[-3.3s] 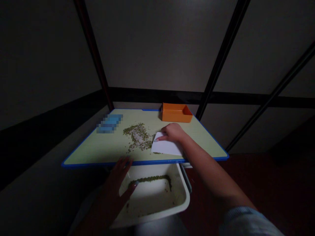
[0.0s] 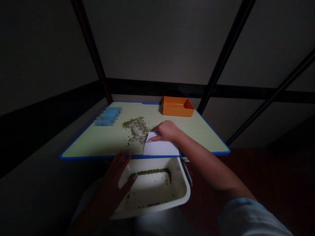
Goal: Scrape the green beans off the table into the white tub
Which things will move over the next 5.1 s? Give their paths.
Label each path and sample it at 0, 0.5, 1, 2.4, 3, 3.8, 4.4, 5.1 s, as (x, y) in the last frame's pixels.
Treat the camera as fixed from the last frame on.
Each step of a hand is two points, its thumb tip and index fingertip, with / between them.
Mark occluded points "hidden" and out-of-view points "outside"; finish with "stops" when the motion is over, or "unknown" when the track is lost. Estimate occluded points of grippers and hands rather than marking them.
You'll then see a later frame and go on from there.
white paper card: (160, 147) (165, 132) (169, 124) (164, 133) (163, 133) (168, 132) (163, 136) (164, 136)
right hand: (148, 142)/(158, 136) (161, 118)/(167, 126) (169, 112)/(171, 115) (162, 122)/(162, 123) (161, 122)/(164, 125) (164, 118)/(169, 125) (158, 123)/(167, 130) (160, 123)/(167, 129)

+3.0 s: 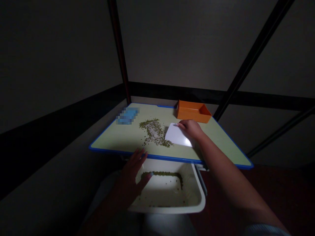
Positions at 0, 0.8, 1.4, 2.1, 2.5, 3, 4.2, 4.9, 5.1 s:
white paper card: (178, 136) (182, 135) (178, 139) (178, 138) (179, 136) (181, 135) (183, 140) stops
right hand: (177, 124)/(178, 128) (180, 121)/(184, 128) (174, 126)/(182, 133) (176, 125)/(182, 132) (178, 123)/(183, 130) (180, 123)/(186, 129) (178, 127)/(187, 132) stops

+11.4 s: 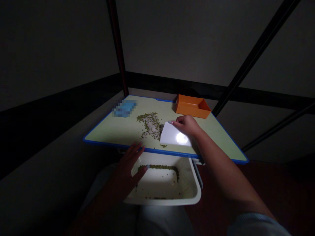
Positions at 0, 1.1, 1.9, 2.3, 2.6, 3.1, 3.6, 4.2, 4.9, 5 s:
white paper card: (175, 135) (176, 135) (177, 132) (177, 133) (173, 135) (168, 139) (166, 142) (172, 134) (182, 127) (180, 128)
right hand: (171, 122)/(179, 128) (172, 121)/(180, 128) (174, 120)/(180, 125) (174, 120)/(180, 126) (170, 122)/(176, 128) (163, 125)/(169, 130) (161, 127)/(167, 132) (170, 119)/(177, 128) (182, 114)/(186, 119) (179, 116)/(184, 121)

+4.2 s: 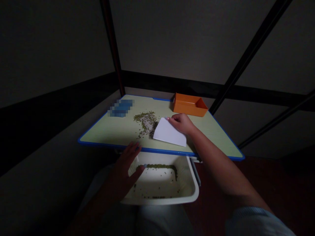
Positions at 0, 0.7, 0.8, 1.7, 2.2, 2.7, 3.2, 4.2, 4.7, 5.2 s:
white paper card: (169, 133) (180, 125) (178, 127) (177, 129) (178, 131) stops
right hand: (167, 118)/(174, 127) (179, 113)/(184, 118) (177, 114)/(181, 120) (176, 115)/(182, 122) (174, 118)/(183, 124) stops

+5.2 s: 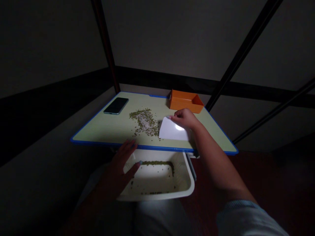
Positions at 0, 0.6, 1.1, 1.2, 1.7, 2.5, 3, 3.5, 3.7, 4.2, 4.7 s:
white paper card: (173, 130) (172, 131) (172, 131) (172, 131) (170, 132) (164, 135) (162, 137) (163, 138) (164, 136) (178, 121) (175, 127)
right hand: (168, 117)/(177, 122) (168, 118)/(176, 123) (168, 118)/(177, 123) (168, 119)/(176, 123) (165, 119)/(174, 124) (159, 122)/(166, 127) (156, 124)/(163, 129) (157, 125)/(165, 130) (158, 122)/(168, 128) (177, 107)/(183, 115) (172, 114)/(180, 120)

